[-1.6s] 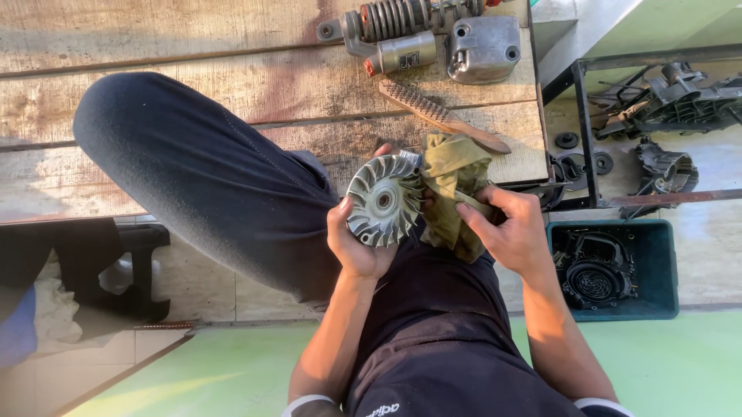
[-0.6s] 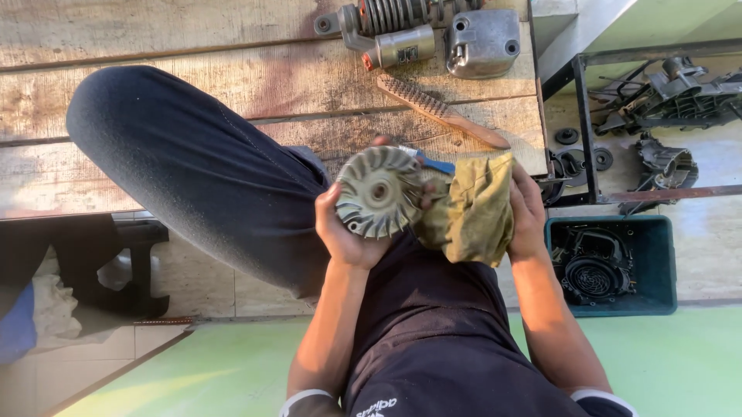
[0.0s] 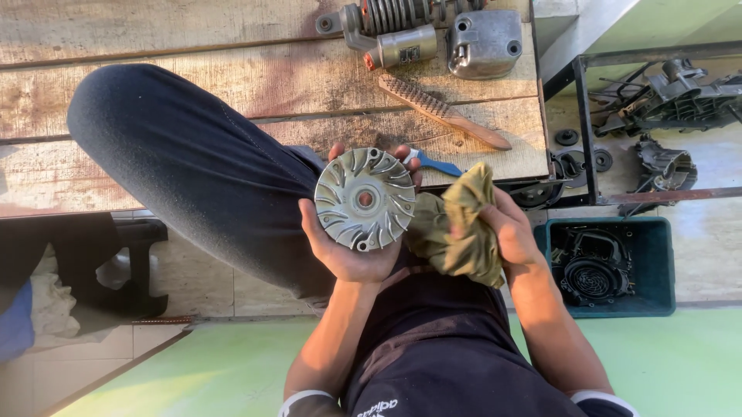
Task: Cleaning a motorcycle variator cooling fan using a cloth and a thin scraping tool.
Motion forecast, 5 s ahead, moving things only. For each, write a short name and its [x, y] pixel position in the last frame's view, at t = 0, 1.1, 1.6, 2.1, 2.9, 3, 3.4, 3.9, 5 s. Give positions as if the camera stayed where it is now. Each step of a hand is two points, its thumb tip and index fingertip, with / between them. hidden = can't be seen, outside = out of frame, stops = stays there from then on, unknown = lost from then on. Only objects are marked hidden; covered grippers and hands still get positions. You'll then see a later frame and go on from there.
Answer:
silver finned variator fan: [365, 199] [382, 204] [368, 199] [361, 201] [364, 205] [365, 205] [364, 209] [365, 204] [359, 198]
olive green cloth: [460, 226] [456, 211] [413, 225] [392, 219] [395, 213] [396, 214] [397, 215] [395, 218] [412, 197]
left hand: [307, 199]/[340, 145] [337, 200]/[385, 146] [332, 215]/[360, 142] [324, 215]/[354, 145] [335, 210]/[364, 149] [336, 208]/[366, 150] [335, 212]/[368, 154] [334, 212]/[364, 150] [328, 214]/[346, 150]
right hand: [481, 204]/[465, 190] [456, 210]/[454, 191] [420, 222]/[421, 191] [397, 207]/[377, 192] [406, 198]/[393, 170] [403, 198]/[392, 173] [410, 206]/[388, 175] [409, 208]/[387, 180] [405, 221]/[374, 185]

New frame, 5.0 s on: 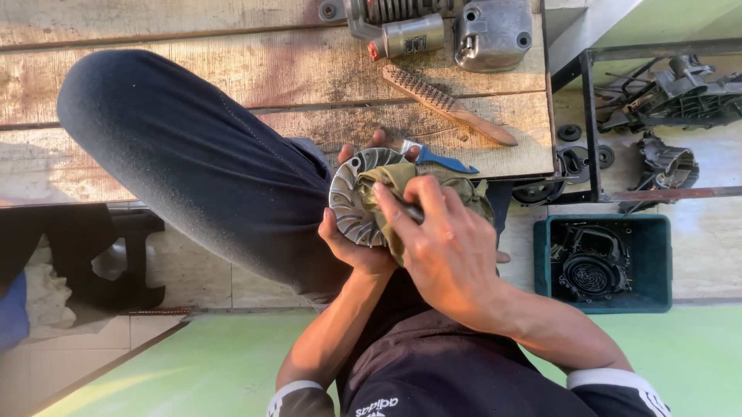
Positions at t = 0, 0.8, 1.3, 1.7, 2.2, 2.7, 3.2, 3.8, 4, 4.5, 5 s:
silver finned variator fan: [362, 197] [362, 193] [362, 193] [369, 197] [375, 189] [376, 196] [383, 201] [385, 196] [389, 197] [380, 196] [388, 199]
olive green cloth: [417, 197] [409, 204] [406, 199] [412, 229] [482, 186] [463, 196] [460, 209] [455, 190] [450, 187] [435, 187] [457, 188]
thin flat metal scraper: [410, 212] [402, 225] [411, 215] [458, 194] [519, 166] [455, 174] [449, 190] [434, 177] [424, 172] [409, 174] [434, 177]
left hand: [330, 213]/[349, 147] [321, 215]/[334, 148] [327, 216]/[342, 149] [324, 212]/[342, 145] [315, 184]/[340, 128] [318, 188]/[364, 137] [330, 190]/[383, 138] [337, 189]/[372, 139] [351, 189]/[382, 139] [346, 194]/[368, 136] [339, 191]/[377, 136]
right hand: [409, 221]/[378, 184] [402, 250]/[371, 202] [398, 229]/[376, 188] [430, 241]/[389, 226] [509, 175]/[518, 156] [476, 174]/[468, 180] [469, 191]/[461, 197] [459, 179]/[453, 183] [454, 177]/[441, 174] [455, 185]/[422, 169] [471, 185]/[456, 181]

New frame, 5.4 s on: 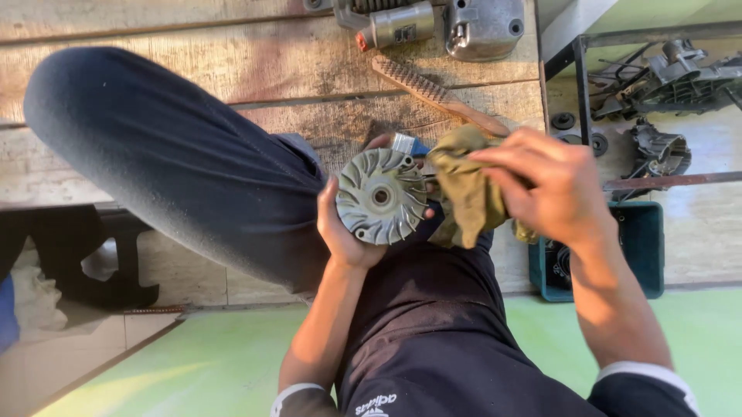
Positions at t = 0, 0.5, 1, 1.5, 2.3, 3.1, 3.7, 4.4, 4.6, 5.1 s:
silver finned variator fan: [381, 196] [385, 198] [386, 195] [367, 194] [390, 189] [371, 189] [375, 165] [365, 169] [364, 169] [358, 170]
olive green cloth: [472, 185] [464, 197] [457, 202] [475, 200] [472, 178] [451, 178] [444, 176] [441, 178] [443, 175] [443, 182]
thin flat metal scraper: [439, 183] [450, 197] [464, 191] [546, 225] [490, 191] [471, 191] [444, 187] [443, 195] [451, 195] [443, 202]
left hand: [330, 178]/[384, 130] [336, 179]/[389, 131] [332, 182]/[386, 140] [319, 177]/[368, 138] [352, 180]/[419, 113] [315, 169]/[367, 98] [330, 163]/[364, 103] [320, 158]/[353, 101] [314, 161]/[345, 100] [293, 171]/[350, 104]
right hand: [481, 170]/[473, 160] [471, 195]/[464, 198] [459, 201]/[461, 179] [536, 223]/[518, 200] [494, 201]/[510, 164] [479, 196]/[471, 189] [450, 198]/[449, 193] [455, 210]/[444, 194] [460, 205]/[450, 188] [453, 210]/[441, 196]

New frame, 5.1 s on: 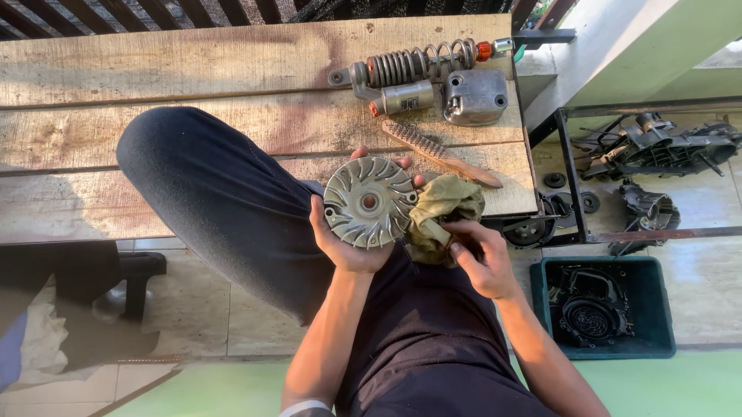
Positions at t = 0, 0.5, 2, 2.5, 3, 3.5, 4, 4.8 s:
silver finned variator fan: [369, 203] [371, 202] [366, 198] [363, 198] [355, 195] [365, 200] stops
olive green cloth: [444, 214] [444, 215] [437, 209] [443, 188] [429, 199] [434, 203] [434, 206] [430, 209]
thin flat metal scraper: [444, 235] [448, 236] [444, 224] [409, 202] [441, 227] [444, 236] [435, 230] [426, 233]
left hand: [312, 202]/[363, 147] [315, 205]/[365, 146] [318, 195]/[350, 153] [309, 190]/[350, 152] [308, 192]/[336, 155] [322, 202]/[350, 152] [318, 207]/[341, 156] [314, 207]/[348, 154]
right hand: [454, 242]/[442, 230] [458, 242]/[447, 230] [404, 248]/[436, 205] [397, 218]/[393, 204] [455, 245]/[449, 226] [435, 242]/[430, 229] [445, 246]/[447, 226] [449, 249]/[439, 235]

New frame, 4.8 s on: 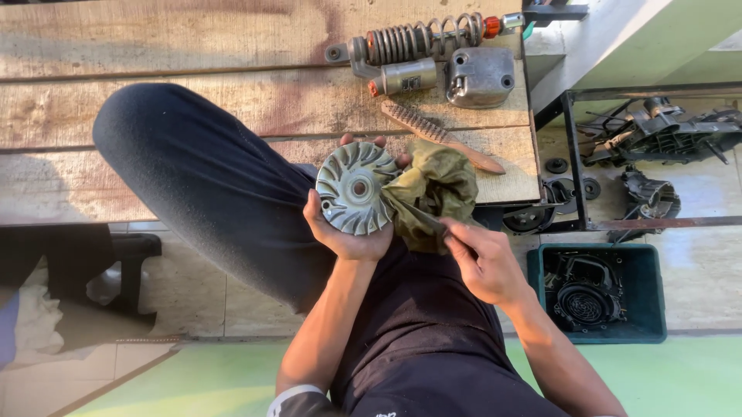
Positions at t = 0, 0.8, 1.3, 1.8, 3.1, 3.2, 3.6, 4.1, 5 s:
olive green cloth: [431, 195] [435, 189] [431, 187] [430, 189] [421, 180] [429, 175] [426, 181] stops
thin flat metal scraper: [427, 220] [425, 201] [419, 200] [415, 200] [416, 203] [391, 195] [421, 215] [418, 209] [401, 208]
left hand: [309, 191]/[346, 134] [306, 180]/[335, 134] [301, 181]/[328, 135] [299, 190]/[324, 143] [299, 182]/[327, 143] [308, 183]/[333, 148] [298, 174]/[323, 140] [307, 179]/[331, 143] [295, 187]/[314, 149]
right hand: [450, 238]/[440, 223] [441, 229]/[429, 206] [437, 228]/[423, 210] [435, 232]/[416, 209] [406, 202]/[403, 208] [398, 203]/[392, 197] [438, 229]/[427, 220] [432, 227]/[428, 210] [421, 228]/[414, 213]

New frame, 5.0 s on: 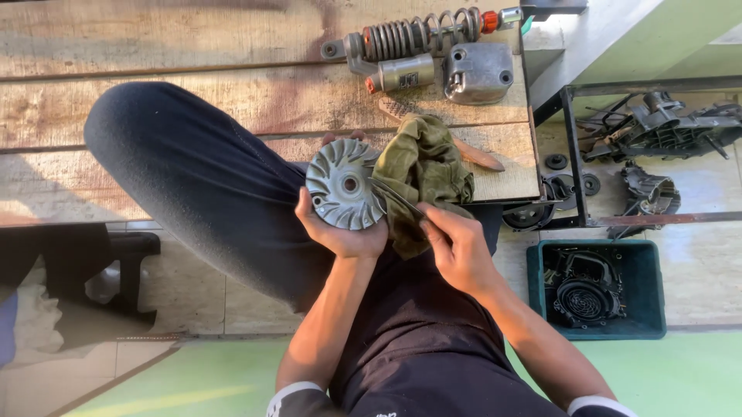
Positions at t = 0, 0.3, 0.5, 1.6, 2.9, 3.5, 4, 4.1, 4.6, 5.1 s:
silver finned variator fan: [349, 184] [351, 175] [363, 174] [352, 176] [390, 185] [395, 191] [385, 187] [387, 188] [385, 189] [380, 192]
olive green cloth: [423, 177] [431, 184] [431, 184] [425, 178] [454, 180] [452, 185] [449, 183] [450, 182] stops
thin flat metal scraper: [402, 202] [444, 192] [443, 187] [429, 206] [465, 217] [459, 225] [462, 218] [463, 227] [495, 213] [430, 215]
left hand: [295, 179]/[315, 140] [296, 176]/[328, 125] [312, 169]/[349, 121] [302, 173]/[322, 130] [337, 177]/[370, 140] [345, 182]/[376, 143] [334, 183]/[365, 139] [337, 184]/[365, 141] [330, 188]/[363, 144] [328, 195]/[353, 159]
right hand: [422, 222]/[415, 207] [452, 215]/[449, 206] [408, 212]/[421, 184] [449, 220]/[441, 212] [492, 239]/[483, 220] [486, 237]/[468, 229] [484, 237]/[475, 221] [475, 244]/[466, 226] [463, 234]/[490, 213] [442, 215]/[429, 210]

